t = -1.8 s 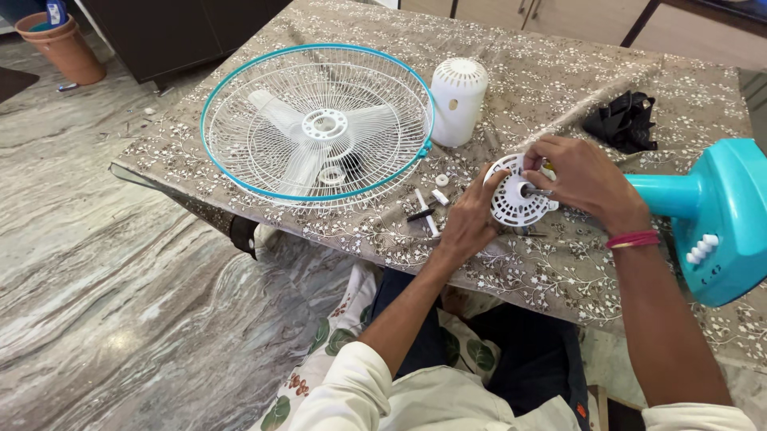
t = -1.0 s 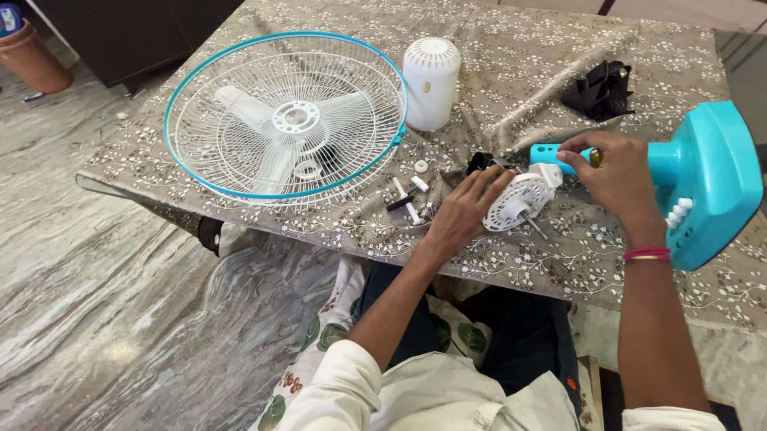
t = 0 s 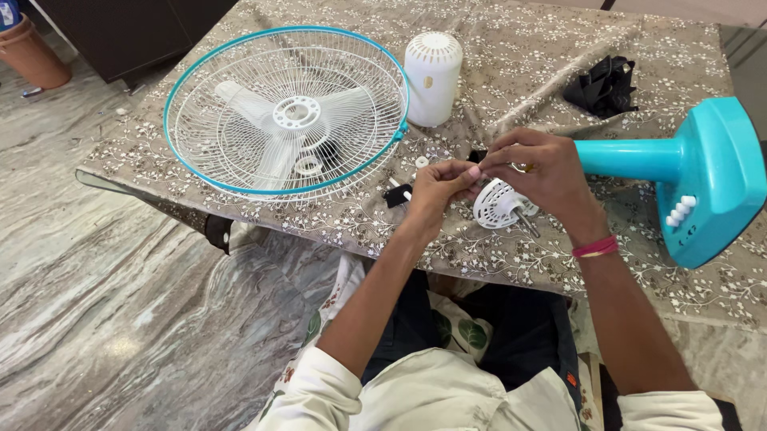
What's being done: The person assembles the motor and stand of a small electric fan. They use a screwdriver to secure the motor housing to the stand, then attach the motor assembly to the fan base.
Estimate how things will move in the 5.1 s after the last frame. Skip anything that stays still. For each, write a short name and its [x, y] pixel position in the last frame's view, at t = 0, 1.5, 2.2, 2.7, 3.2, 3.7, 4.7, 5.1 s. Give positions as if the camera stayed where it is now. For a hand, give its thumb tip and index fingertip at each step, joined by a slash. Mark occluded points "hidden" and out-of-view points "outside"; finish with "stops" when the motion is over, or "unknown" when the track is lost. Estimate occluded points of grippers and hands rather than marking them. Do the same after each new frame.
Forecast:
fan motor with white vented front plate: [501, 198] [517, 163] [523, 157] [517, 190] [533, 181] [527, 186] [533, 193] [533, 193]
yellow-handled screwdriver: [521, 166] hidden [597, 224] stops
white oscillation pin with black plate: [398, 195] [398, 195] [398, 195] [398, 195] [398, 195] [398, 195] [406, 195] [442, 204]
left hand: [476, 171]/[480, 169] [481, 146]/[480, 154] [500, 111]/[500, 111] [523, 138]/[519, 142] [514, 128]/[515, 127] [494, 135]/[493, 135] [392, 189]/[388, 187] [430, 203]/[429, 200]
right hand: [488, 173]/[484, 161] [517, 194]/[542, 174] [498, 207]/[556, 159] [535, 213]/[542, 177] [540, 228]/[555, 175] [555, 225]/[544, 167] [576, 158]/[577, 152] [454, 235]/[457, 192]

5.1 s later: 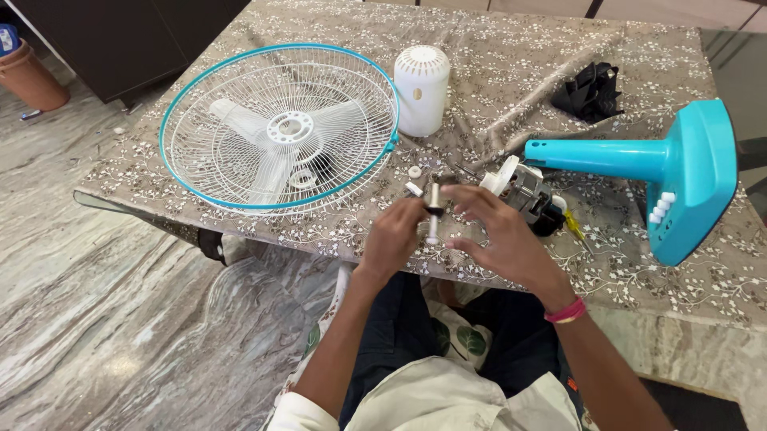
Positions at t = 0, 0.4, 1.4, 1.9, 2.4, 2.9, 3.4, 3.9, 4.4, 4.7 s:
white oscillation pin with black plate: [434, 212] [495, 229] [515, 251] [467, 234] [487, 229] [486, 234] [482, 234] [478, 232] [492, 227] [502, 241]
small white gear: [415, 171] [415, 171] [415, 171] [443, 180] [472, 189] [475, 196] [472, 198] [471, 224] [471, 250] [471, 232]
left hand: [422, 212]/[421, 209] [476, 232]/[479, 223] [447, 215]/[459, 216] [419, 177]/[407, 164] [469, 188]/[477, 179] [473, 200]/[477, 188] [466, 197]/[467, 194] [449, 193]/[457, 195] [470, 259]/[469, 228] [470, 240]/[466, 224]
right hand: [446, 243]/[447, 199] [479, 265]/[499, 222] [485, 281]/[516, 247] [457, 268]/[472, 228] [473, 260]/[494, 224] [473, 270]/[491, 228] [471, 272]/[487, 229] [472, 268]/[485, 226] [485, 263]/[497, 222] [502, 278]/[505, 239]

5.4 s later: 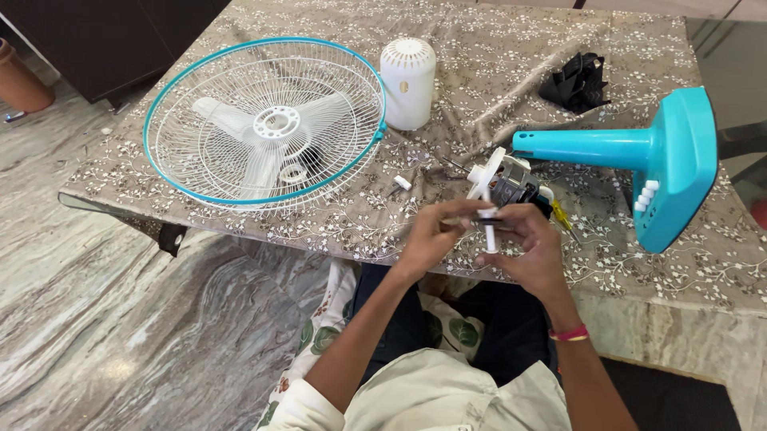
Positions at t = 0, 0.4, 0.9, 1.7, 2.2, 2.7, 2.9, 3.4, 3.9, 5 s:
white oscillation pin with black plate: [489, 223] [504, 226] [526, 237] [530, 229] [528, 229] [531, 231] [534, 225] [539, 215] [535, 212] [532, 228]
small white gear: [487, 212] [507, 219] hidden hidden hidden hidden hidden hidden hidden hidden
left hand: [472, 229]/[490, 203] [503, 228]/[513, 199] [519, 249]/[516, 227] [520, 232]/[520, 221] [517, 230]/[518, 219] [519, 230]/[519, 219] [524, 224]/[521, 216] [524, 220]/[509, 229] [521, 218]/[506, 228] [488, 170]/[544, 172]
right hand: [477, 259]/[497, 216] [479, 260]/[521, 214] [506, 267]/[540, 232] [513, 256]/[539, 229] [507, 259]/[538, 228] [507, 260]/[537, 232] [511, 254]/[539, 226] [547, 226]/[568, 207] [552, 211]/[553, 202] [529, 219]/[534, 209]

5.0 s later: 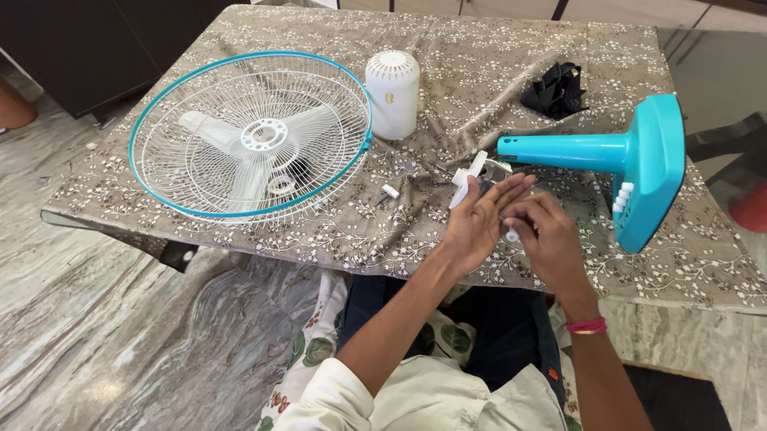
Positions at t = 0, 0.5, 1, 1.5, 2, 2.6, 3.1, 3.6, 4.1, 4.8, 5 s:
fan motor with white vented front plate: [488, 183] [491, 188] [491, 185] [489, 184] [491, 185] [489, 193] [490, 193] [490, 193] [491, 192] [466, 171] [459, 180]
white oscillation pin with black plate: [513, 230] [519, 217] [520, 217] [517, 216] [519, 217] [514, 214] [517, 214] [516, 215] [518, 213] [462, 126] [448, 141]
left hand: [468, 174]/[522, 175] [513, 215]/[521, 186] [513, 210]/[521, 198] [511, 210]/[515, 198] [515, 208]/[517, 195] [447, 185]/[448, 179] [399, 191]/[394, 174] [391, 193]/[391, 168] [466, 227]/[468, 150] [472, 195]/[444, 173] [464, 195]/[444, 187]
right hand: [509, 220]/[513, 211] [530, 211]/[538, 211] [533, 208]/[548, 202] [533, 215]/[532, 200] [532, 211]/[532, 202] [527, 220]/[530, 200] [521, 224]/[531, 202] [503, 238]/[523, 190] [509, 226]/[524, 191] [488, 124]/[479, 110] [480, 138]/[460, 124]

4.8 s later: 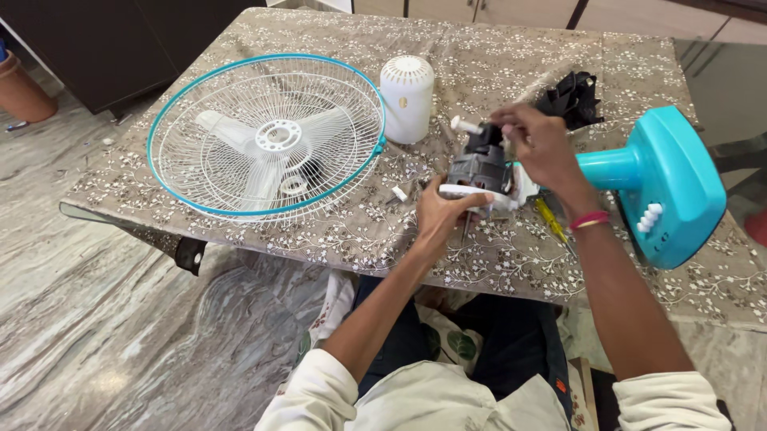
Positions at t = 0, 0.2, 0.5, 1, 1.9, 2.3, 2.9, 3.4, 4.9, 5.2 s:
fan motor with white vented front plate: [481, 175] [472, 184] [466, 186] [466, 192] [452, 209] [470, 193] [476, 184] [473, 200] [456, 194] [463, 189]
white plastic motor cover: [406, 99] [406, 99] [406, 99] [406, 99] [396, 102] [435, 84] [451, 133] [469, 159] [452, 159] [454, 155]
white oscillation pin with black plate: [478, 131] [464, 145] [451, 147] [447, 157] [439, 170] [458, 152] hidden hidden hidden hidden
left hand: [486, 199]/[458, 177] [478, 199]/[457, 191] [473, 189]/[463, 196] [450, 178]/[443, 209] [416, 97]/[377, 59] [402, 50]/[373, 57] [422, 105]/[397, 116] [440, 125]/[454, 141] [401, 150]/[455, 148] [424, 143]/[463, 146]
right hand: [505, 129]/[496, 115] [495, 143]/[475, 128] [498, 182]/[477, 145] [470, 227]/[470, 165] [433, 230]/[463, 192] [454, 221]/[482, 189] [470, 212]/[479, 182] [492, 215]/[464, 187] [446, 215]/[460, 148] [455, 212]/[472, 147]

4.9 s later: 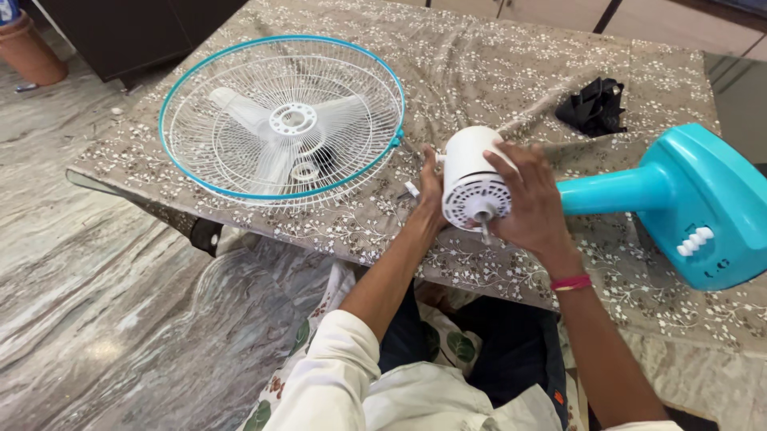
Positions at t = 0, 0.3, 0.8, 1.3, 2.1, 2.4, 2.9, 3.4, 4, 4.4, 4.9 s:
fan motor with white vented front plate: [478, 199] [483, 193] [488, 190] [485, 187] [484, 188] [487, 191] [486, 192] [476, 192] [476, 187] [480, 183] [482, 173]
white plastic motor cover: [475, 162] [478, 157] [483, 154] [483, 153] [485, 152] [488, 153] [488, 155] [488, 155] [486, 149] [485, 144] [485, 139]
left hand: [421, 147]/[476, 150] [446, 142]/[485, 148] [458, 143]/[484, 152] [471, 174]/[459, 140] [476, 174]/[479, 154] [488, 188]/[484, 156] [486, 186]/[463, 143] [469, 176]/[443, 161] [460, 171]/[446, 161] [450, 166]/[446, 153] [442, 161]/[454, 151]
right hand: [465, 219]/[488, 152] [474, 216]/[499, 151] [473, 207]/[510, 155] [472, 202]/[505, 151] [473, 202]/[497, 161] [472, 205]/[499, 164] [471, 207]/[498, 158] [493, 190]/[508, 155] [501, 187]/[502, 158] [499, 196]/[510, 156] [506, 182]/[516, 151]

